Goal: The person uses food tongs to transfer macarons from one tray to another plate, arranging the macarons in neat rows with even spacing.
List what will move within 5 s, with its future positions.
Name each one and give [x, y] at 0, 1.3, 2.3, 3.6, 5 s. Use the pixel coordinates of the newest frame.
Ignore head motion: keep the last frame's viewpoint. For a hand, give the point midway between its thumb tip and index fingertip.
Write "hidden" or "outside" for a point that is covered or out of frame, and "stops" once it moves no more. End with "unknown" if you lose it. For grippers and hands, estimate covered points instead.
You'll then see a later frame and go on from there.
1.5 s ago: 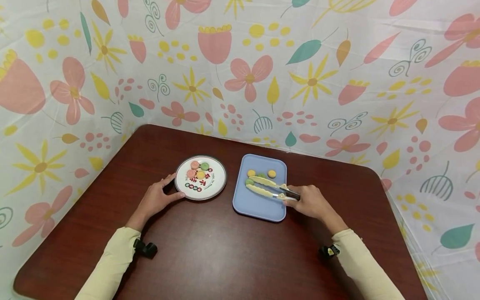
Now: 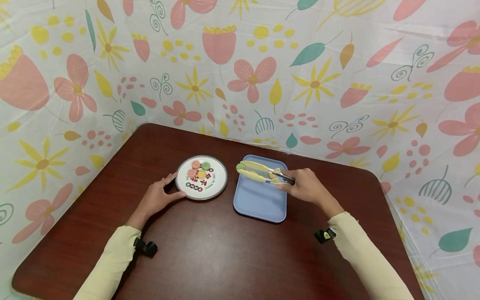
yellow food tongs with black handle: [266, 173] [236, 178] [257, 170] [296, 179] [296, 179]
green macaron: [241, 167] [212, 175] stops
right hand: [286, 180] [255, 180] [276, 174] [315, 184] [316, 184]

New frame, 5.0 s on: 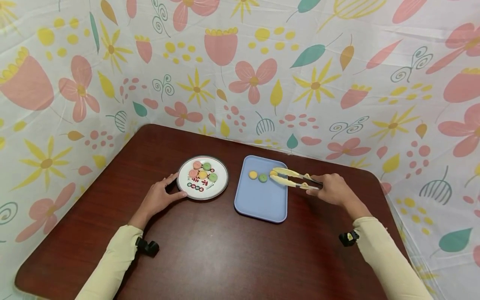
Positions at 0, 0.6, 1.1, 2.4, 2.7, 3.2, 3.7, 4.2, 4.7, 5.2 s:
yellow food tongs with black handle: [296, 179] [291, 170] [268, 167] [216, 179] [214, 180] [213, 180] [229, 170] [264, 166] [282, 173] [285, 182]
yellow macaron: [274, 173] [266, 163] [240, 163] [192, 179] [190, 179] [190, 181] stops
right hand: [317, 184] [310, 174] [286, 171] [235, 182] [232, 182] [231, 182] [249, 173] [283, 171] [301, 177] [305, 185]

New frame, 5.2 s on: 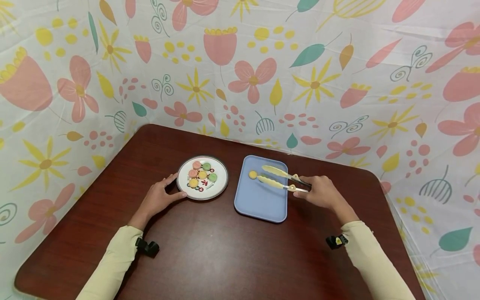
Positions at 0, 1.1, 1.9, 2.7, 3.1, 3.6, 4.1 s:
yellow food tongs with black handle: [285, 182] [286, 185] [289, 182] [268, 171] [244, 176] [228, 180] [225, 181]
green macaron: [263, 177] [263, 177] [266, 172] [242, 166] [219, 172] [204, 178] [203, 181]
right hand: [305, 185] [305, 189] [308, 186] [287, 176] [264, 180] [249, 182] [246, 184]

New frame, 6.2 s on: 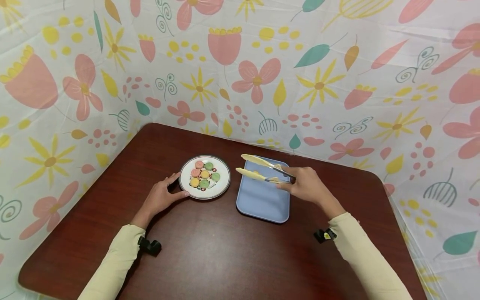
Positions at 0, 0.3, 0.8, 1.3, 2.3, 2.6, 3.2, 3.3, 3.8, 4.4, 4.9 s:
yellow food tongs with black handle: [266, 172] [275, 176] [276, 182] [275, 183] [280, 179] [278, 173] [261, 177] [257, 178] [241, 184] [238, 186] [236, 186]
yellow macaron: [255, 175] [255, 175] [255, 175] [255, 174] [257, 170] [254, 165] [235, 170] [232, 171] [217, 179] [214, 183] [213, 184]
right hand: [286, 177] [294, 181] [295, 186] [295, 188] [299, 185] [298, 180] [280, 183] [276, 183] [262, 188] [258, 190] [256, 190]

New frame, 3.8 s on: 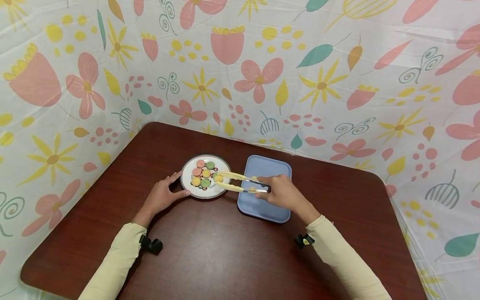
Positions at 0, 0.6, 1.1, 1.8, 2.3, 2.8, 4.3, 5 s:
yellow food tongs with black handle: [242, 183] [239, 186] [238, 186] [240, 184] [267, 175] [301, 174] [340, 201] hidden
right hand: [263, 188] [259, 190] [258, 189] [262, 187] [286, 183] [315, 188] [352, 218] unknown

